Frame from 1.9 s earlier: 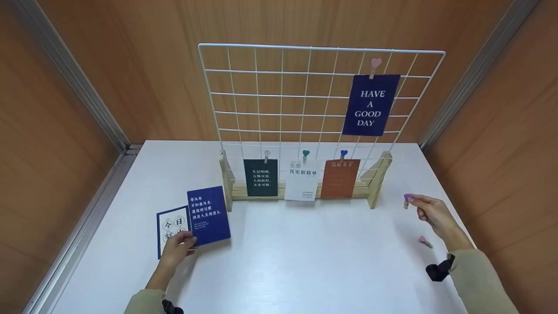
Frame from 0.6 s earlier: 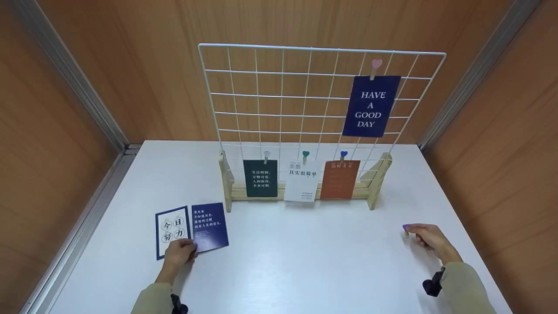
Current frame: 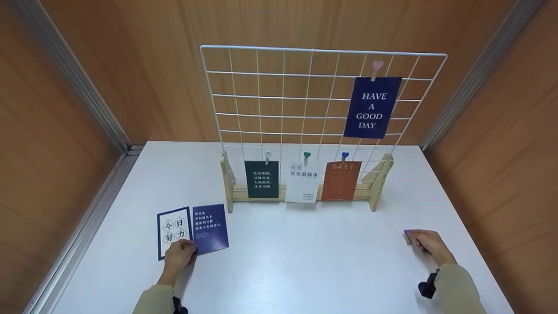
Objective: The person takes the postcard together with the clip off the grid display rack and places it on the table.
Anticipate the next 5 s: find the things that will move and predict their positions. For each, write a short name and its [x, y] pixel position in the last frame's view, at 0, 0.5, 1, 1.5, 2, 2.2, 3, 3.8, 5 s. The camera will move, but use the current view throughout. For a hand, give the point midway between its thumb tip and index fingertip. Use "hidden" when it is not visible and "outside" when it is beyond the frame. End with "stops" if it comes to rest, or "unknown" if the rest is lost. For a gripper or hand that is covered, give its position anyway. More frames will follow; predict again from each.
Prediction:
left hand: [190, 247] [189, 246] [201, 223] [216, 205] [229, 196] [232, 193] [249, 182] [266, 176] [315, 150]
right hand: [402, 233] [404, 234] [411, 219] [413, 205] [409, 192] [409, 185] [404, 165] [395, 152] [384, 114]

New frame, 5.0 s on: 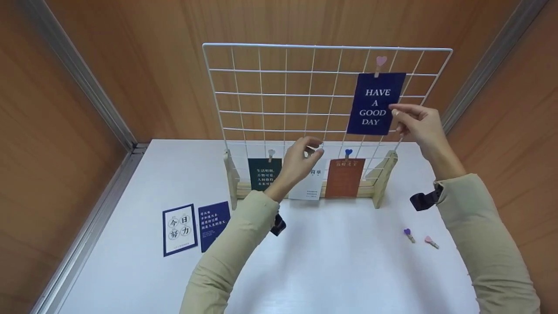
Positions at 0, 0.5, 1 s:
left hand: [318, 147] [332, 140] [339, 135]
right hand: [388, 110] [387, 95] [386, 75]

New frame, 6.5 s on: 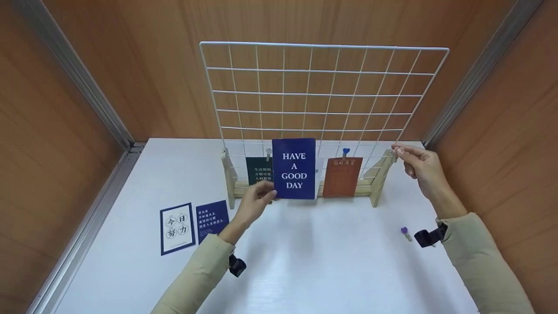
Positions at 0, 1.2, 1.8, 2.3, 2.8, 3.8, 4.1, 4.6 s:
blue HAVE A GOOD DAY postcard: [294, 168] [272, 204] [264, 213] [257, 223] [252, 228] stops
pink heart clip: [395, 153] [405, 191] [400, 208] [397, 220] [398, 229] [397, 233] [392, 231] [392, 231]
left hand: [273, 190] [253, 227] [245, 235] [238, 244] [233, 246] [229, 247] [229, 246] [226, 231]
right hand: [392, 150] [401, 189] [394, 204] [392, 217] [393, 226] [393, 229] [395, 229] [397, 219]

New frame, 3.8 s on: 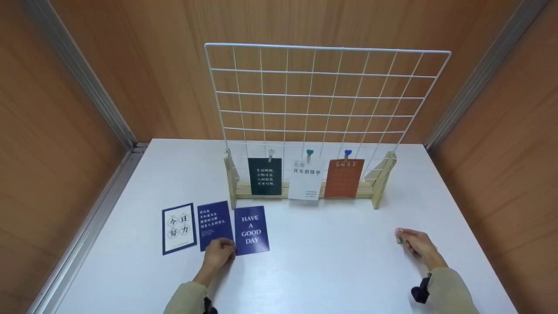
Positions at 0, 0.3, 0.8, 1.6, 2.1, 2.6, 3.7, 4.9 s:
left hand: [231, 247] [230, 246] [227, 232] [242, 209] [248, 208] [250, 208] [248, 195] [247, 183]
right hand: [394, 231] [396, 231] [399, 221] [381, 198] [365, 195] [348, 193] [313, 189] [288, 166]

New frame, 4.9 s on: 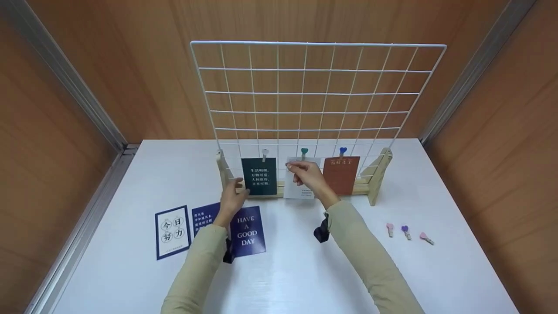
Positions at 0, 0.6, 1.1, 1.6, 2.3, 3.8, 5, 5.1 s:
right hand: [283, 166] [273, 160] [270, 157] [265, 155] stops

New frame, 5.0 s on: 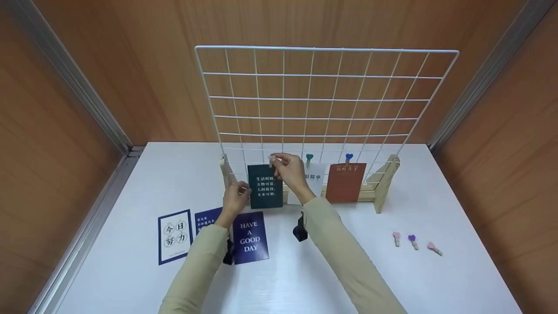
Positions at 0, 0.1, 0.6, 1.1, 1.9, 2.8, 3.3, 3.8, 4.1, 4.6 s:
dark green postcard: [265, 187] [265, 188] [267, 195] [276, 205] [286, 221] [287, 237] stops
white heart clip: [272, 160] [273, 162] [276, 172] [295, 186] [323, 207] [358, 216] [378, 227] [383, 237] stops
left hand: [245, 190] [246, 191] [248, 199] [256, 208] [266, 224] [268, 238] [267, 240] [266, 239] [265, 238] [265, 233]
right hand: [267, 157] [268, 159] [272, 169] [292, 183] [320, 203] [355, 212] [374, 224] [380, 233] stops

